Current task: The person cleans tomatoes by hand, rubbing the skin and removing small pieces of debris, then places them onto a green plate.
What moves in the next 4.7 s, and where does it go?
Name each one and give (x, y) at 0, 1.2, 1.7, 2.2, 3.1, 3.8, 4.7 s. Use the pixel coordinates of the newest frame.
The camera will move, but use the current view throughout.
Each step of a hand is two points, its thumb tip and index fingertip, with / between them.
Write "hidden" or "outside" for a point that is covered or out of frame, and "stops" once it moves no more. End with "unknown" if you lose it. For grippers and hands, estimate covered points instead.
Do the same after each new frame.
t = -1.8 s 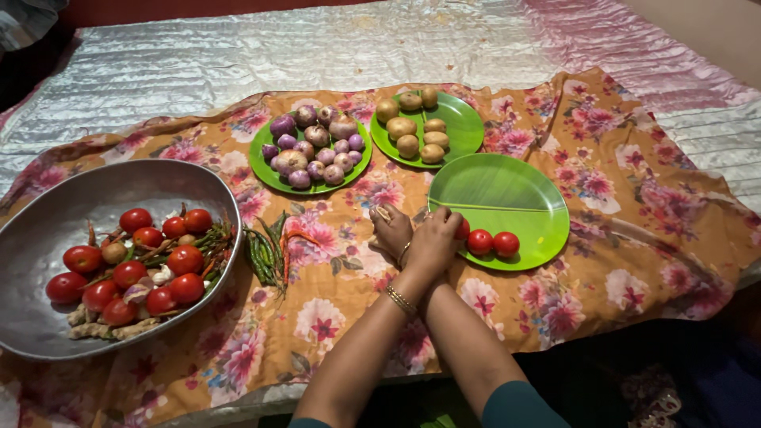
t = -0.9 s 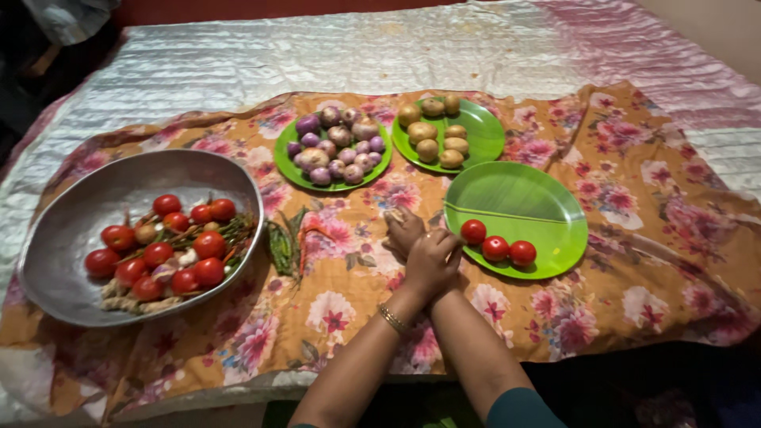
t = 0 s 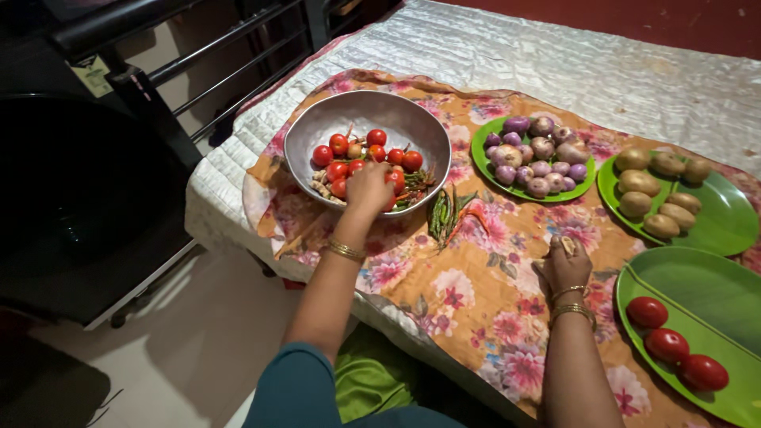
red tomato: (386, 201) (492, 207) (542, 234) (557, 246) (555, 243) (540, 252) (563, 249)
small beige cloth: (567, 245) (569, 243) (558, 245) (573, 247) hidden (559, 246) (587, 247)
left hand: (391, 177)/(390, 167) (492, 225)/(485, 194) (545, 245)/(536, 225) (549, 258)/(555, 234) (553, 235)/(558, 226) (542, 229)/(546, 240) (556, 242)/(567, 236)
right hand: (555, 239)/(557, 243) (554, 236)/(552, 239) (588, 233)/(566, 226) (551, 240)/(559, 233) (584, 236)/(572, 233) (538, 245)/(546, 235) (591, 237)/(578, 241)

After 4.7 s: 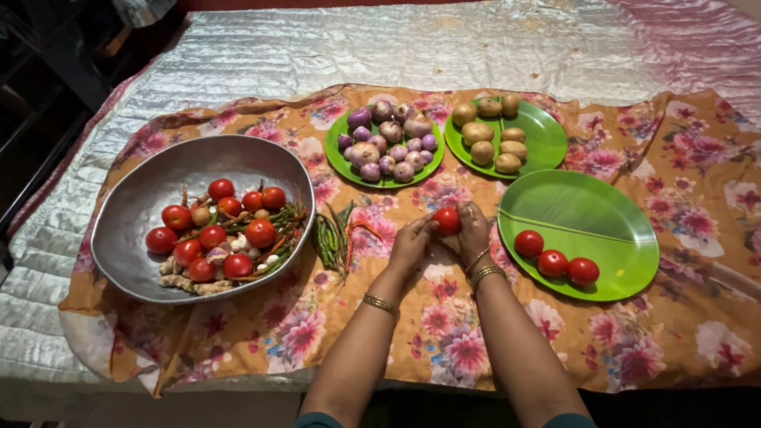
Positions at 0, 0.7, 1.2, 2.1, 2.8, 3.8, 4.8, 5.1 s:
red tomato: (446, 221) (445, 224) (442, 217) (444, 228) (434, 218) (427, 225) (399, 216) (403, 217)
small beige cloth: (464, 212) hidden hidden hidden (465, 211) (442, 223) (446, 221) (450, 211)
left hand: (438, 223)/(445, 212) (451, 243)/(441, 209) (440, 235)/(433, 203) (448, 243)/(442, 216) (443, 223)/(433, 217) (444, 240)/(432, 208) (417, 217)/(403, 201) (415, 221)/(404, 208)
right hand: (462, 202)/(454, 209) (465, 206)/(447, 212) (437, 218)/(437, 203) (462, 205)/(449, 217) (479, 211)/(498, 188) (463, 211)/(457, 197) (476, 203)/(468, 194) (477, 210)/(479, 192)

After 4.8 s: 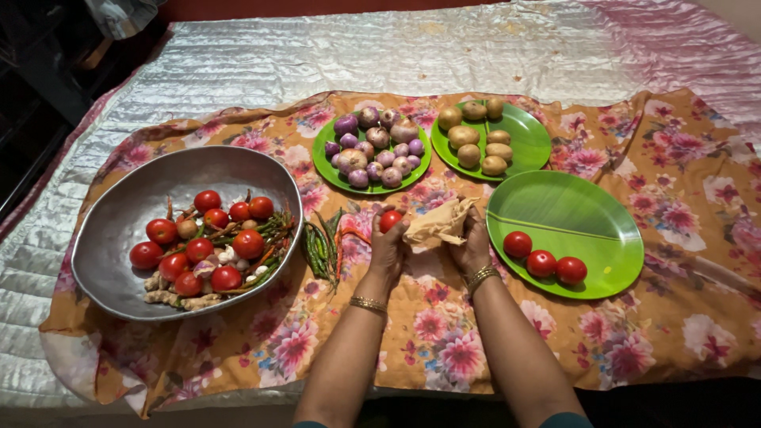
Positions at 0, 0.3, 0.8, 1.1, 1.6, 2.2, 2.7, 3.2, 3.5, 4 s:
red tomato: (391, 221) (395, 222) (402, 238) (406, 248) stops
small beige cloth: (438, 225) (441, 215) (428, 226) (418, 222) (416, 217) (440, 227) (428, 222) (433, 215) (421, 227) (425, 219)
left hand: (409, 222)/(395, 205) (407, 225)/(396, 213) (438, 239)/(426, 208) (405, 214)/(415, 211) (376, 218)/(382, 206) (392, 213)/(385, 196) (374, 212)/(355, 189) (385, 215)/(366, 188) (395, 215)/(383, 183) (374, 206)/(371, 187)
right hand: (467, 206)/(459, 197) (468, 212)/(469, 195) (463, 205)/(448, 189) (451, 211)/(444, 201) (455, 214)/(456, 203) (469, 206)/(446, 198) (474, 202)/(472, 198) (473, 202)/(460, 193) (434, 218)/(422, 206) (446, 200)/(431, 202)

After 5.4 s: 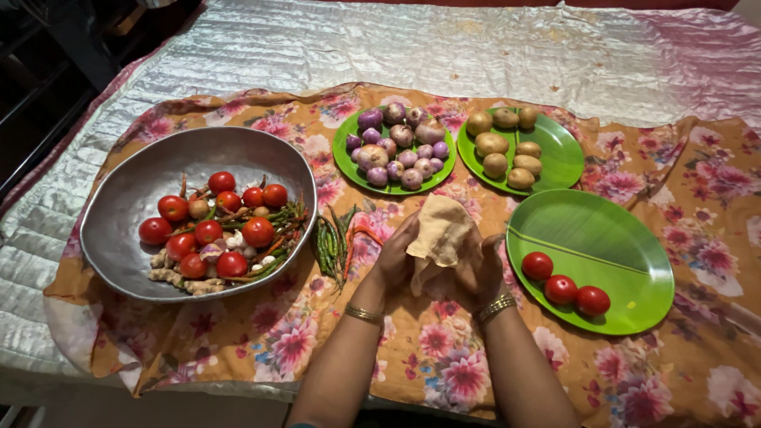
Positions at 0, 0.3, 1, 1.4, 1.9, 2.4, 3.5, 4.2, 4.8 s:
red tomato: (419, 259) (419, 259) (419, 259) (419, 259) (419, 259) (419, 259) (419, 259) (419, 259) (440, 249)
small beige cloth: (442, 235) (426, 226) (388, 221) (409, 223) (439, 239) (425, 221) (417, 230) (460, 220) (414, 247)
left hand: (414, 221)/(435, 210) (402, 215)/(418, 204) (343, 221)/(382, 197) (360, 213)/(405, 203) (433, 247)/(449, 232) (407, 222)/(418, 208) (401, 224)/(428, 215) (388, 213)/(400, 202) (395, 215)/(410, 205)
right hand: (500, 237)/(444, 209) (484, 230)/(468, 200) (412, 257)/(413, 250) (421, 262)/(414, 255) (444, 238)/(458, 226) (496, 225)/(469, 203) (455, 234)/(459, 211) (461, 233)/(470, 209) (410, 263)/(412, 244)

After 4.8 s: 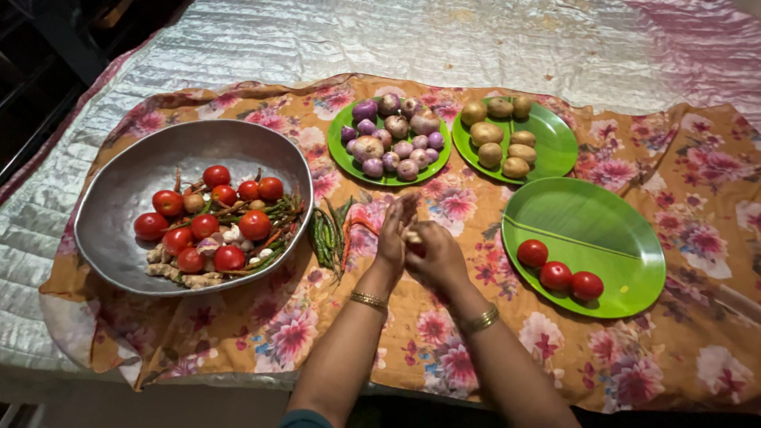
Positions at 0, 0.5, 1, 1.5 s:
red tomato: (439, 235) (455, 227) (451, 232) (446, 228)
small beige cloth: (413, 235) (459, 211) (456, 215) (454, 219)
left hand: (392, 204)/(407, 193) (453, 245)/(452, 213) (453, 249)/(451, 214) (442, 244)/(447, 210)
right hand: (408, 251)/(411, 232) (470, 210)/(456, 212) (469, 210)/(452, 216) (445, 224)/(436, 207)

